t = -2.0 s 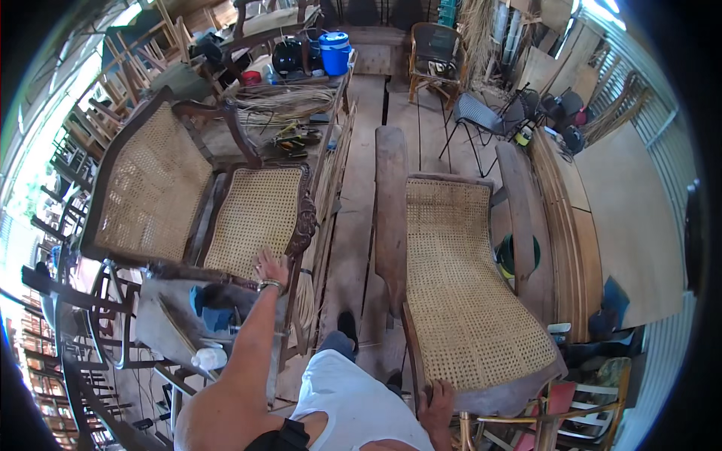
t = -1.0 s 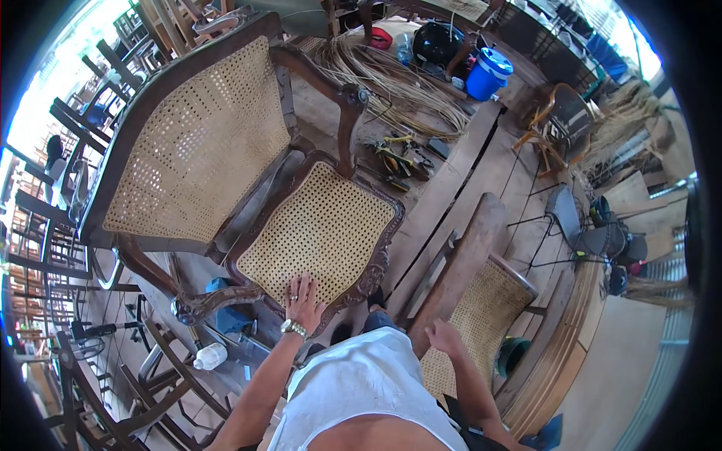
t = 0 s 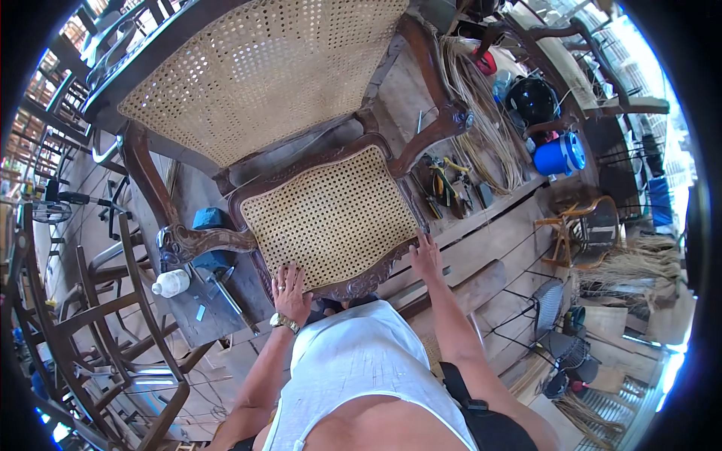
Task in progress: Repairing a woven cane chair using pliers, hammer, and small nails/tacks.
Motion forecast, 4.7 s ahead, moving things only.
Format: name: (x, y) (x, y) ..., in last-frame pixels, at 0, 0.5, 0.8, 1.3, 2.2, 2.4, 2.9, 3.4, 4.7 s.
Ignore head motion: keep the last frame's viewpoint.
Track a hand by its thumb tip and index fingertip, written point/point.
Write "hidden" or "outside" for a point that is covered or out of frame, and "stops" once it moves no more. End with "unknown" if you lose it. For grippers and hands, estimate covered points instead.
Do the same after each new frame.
left hand: (308, 296)/(301, 269) (313, 295)/(300, 271) (326, 298)/(299, 286) (365, 344)/(351, 346) (342, 320)/(322, 331) (355, 297)/(330, 310) (370, 187)/(342, 177) (309, 200)/(277, 195) (271, 277)/(257, 279)
right hand: (411, 247)/(421, 226) (407, 238)/(408, 234) (414, 243)/(412, 240) (459, 251)/(459, 248) (486, 236)/(484, 235) (482, 150)/(478, 147) (405, 43)/(408, 16) (410, 43)/(428, 14) (414, 38)/(432, 14)

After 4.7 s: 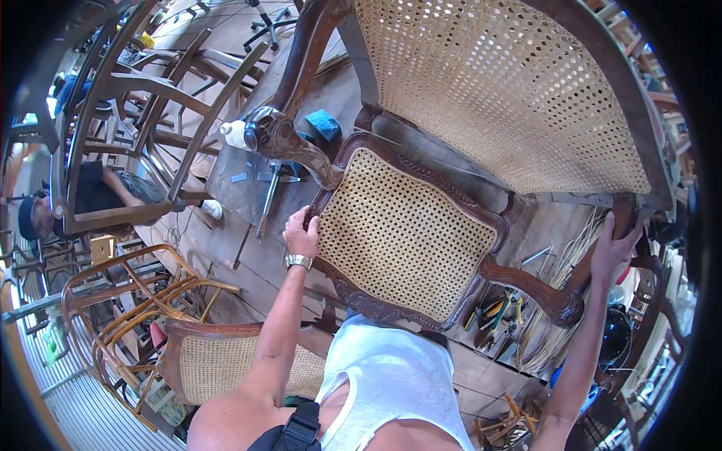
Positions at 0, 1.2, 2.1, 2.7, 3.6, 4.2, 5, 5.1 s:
left hand: (316, 218)/(305, 207) (322, 216)/(310, 200) (315, 214)/(311, 197) (316, 209)/(311, 193) (318, 211)/(312, 197) (319, 213)/(310, 198) (323, 211)/(319, 194) (322, 208)/(317, 192)

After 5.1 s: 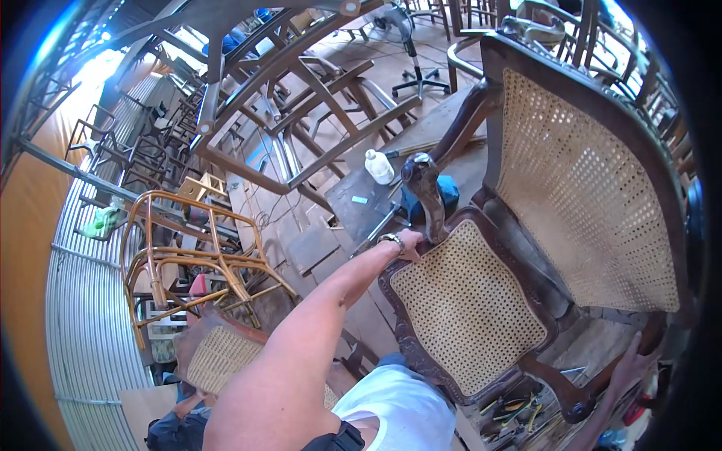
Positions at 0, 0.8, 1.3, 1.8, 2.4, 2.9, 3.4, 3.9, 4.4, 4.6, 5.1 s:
left hand: (416, 259)/(418, 245) (416, 263)/(418, 249) (405, 265)/(414, 256) (412, 266)/(422, 251) (409, 269)/(419, 256) (406, 260)/(419, 247) (407, 267)/(405, 245) (374, 241)/(371, 236) (389, 243)/(388, 240) (380, 271)/(381, 266) (329, 293)/(331, 289)

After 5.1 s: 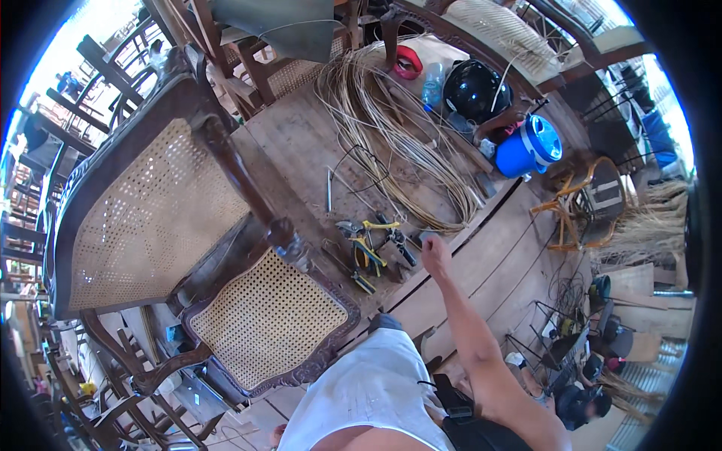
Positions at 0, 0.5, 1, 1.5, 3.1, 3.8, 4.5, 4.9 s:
black-framed eyeglasses: (363, 168) (363, 168) (355, 164) (383, 152) hidden hidden hidden hidden
left hand: (288, 424)/(286, 421) (318, 399)/(311, 397) (321, 364)/(311, 358) (337, 324)/(316, 305) unknown
right hand: (423, 240)/(424, 236) (382, 181)/(380, 177) (375, 181)/(374, 179) (407, 158)/(403, 152) outside (256, 351)/(251, 328) (295, 404)/(297, 399) (295, 402)/(296, 397)

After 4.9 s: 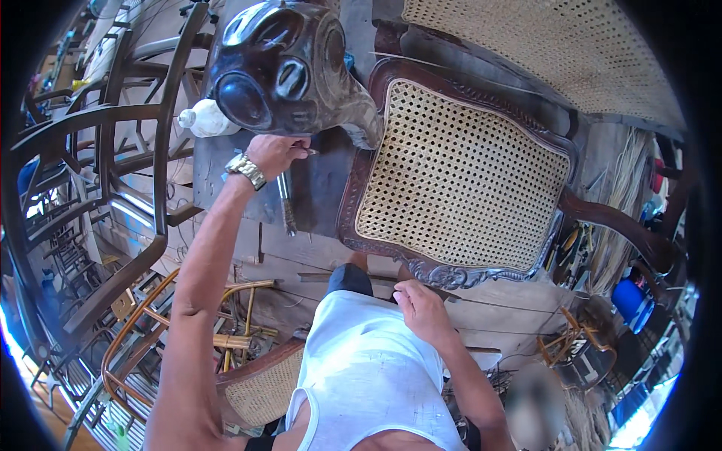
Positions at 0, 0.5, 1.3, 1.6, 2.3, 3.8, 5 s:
small metal blade: (310, 151) (291, 162) (415, 184) (405, 185) (397, 183) (418, 174) (395, 193)
left hand: (304, 153)/(303, 146) (287, 150)/(288, 142) (371, 193)/(348, 172) (378, 192)/(358, 174) (380, 194)/(357, 172) (377, 199)/(357, 173) (363, 188)/(350, 174)
right hand: (397, 296)/(399, 290) (402, 275)/(404, 264) (415, 191)/(418, 182) (402, 188)/(407, 182) (400, 184)/(403, 179) (421, 181)/(420, 172) (404, 201)/(410, 208)

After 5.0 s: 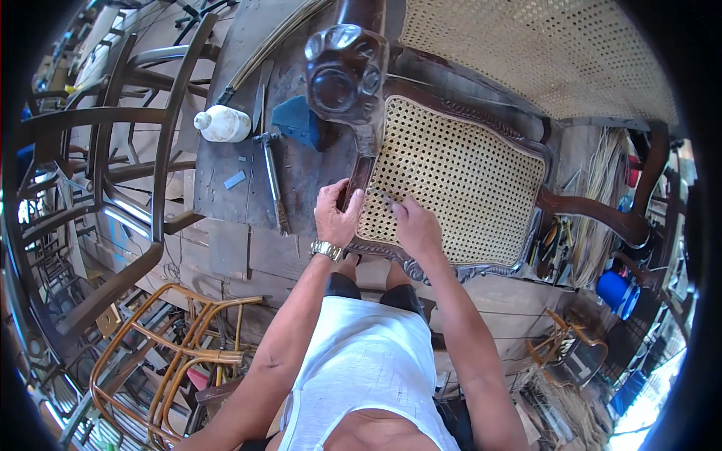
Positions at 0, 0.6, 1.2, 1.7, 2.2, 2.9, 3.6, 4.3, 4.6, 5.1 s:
small metal blade: (387, 200) (400, 245) (398, 245) (415, 256) (451, 277) (414, 278) (417, 298) (553, 252) (571, 229) hidden
left hand: (360, 194)/(347, 182) (357, 185)/(346, 169) (361, 187)/(345, 173) (362, 193)/(346, 173) (346, 225)/(329, 200) (350, 220)/(335, 202) (391, 256)/(395, 243) (390, 250)/(392, 247) stops
right hand: (397, 206)/(402, 213) (405, 247)/(405, 253) (402, 249)/(404, 254) (418, 260)/(416, 256) (450, 282)/(449, 277) (416, 286)/(417, 287) (420, 304)/(420, 304) (551, 249)/(559, 246) (569, 229)/(574, 225) (547, 233)/(557, 229)

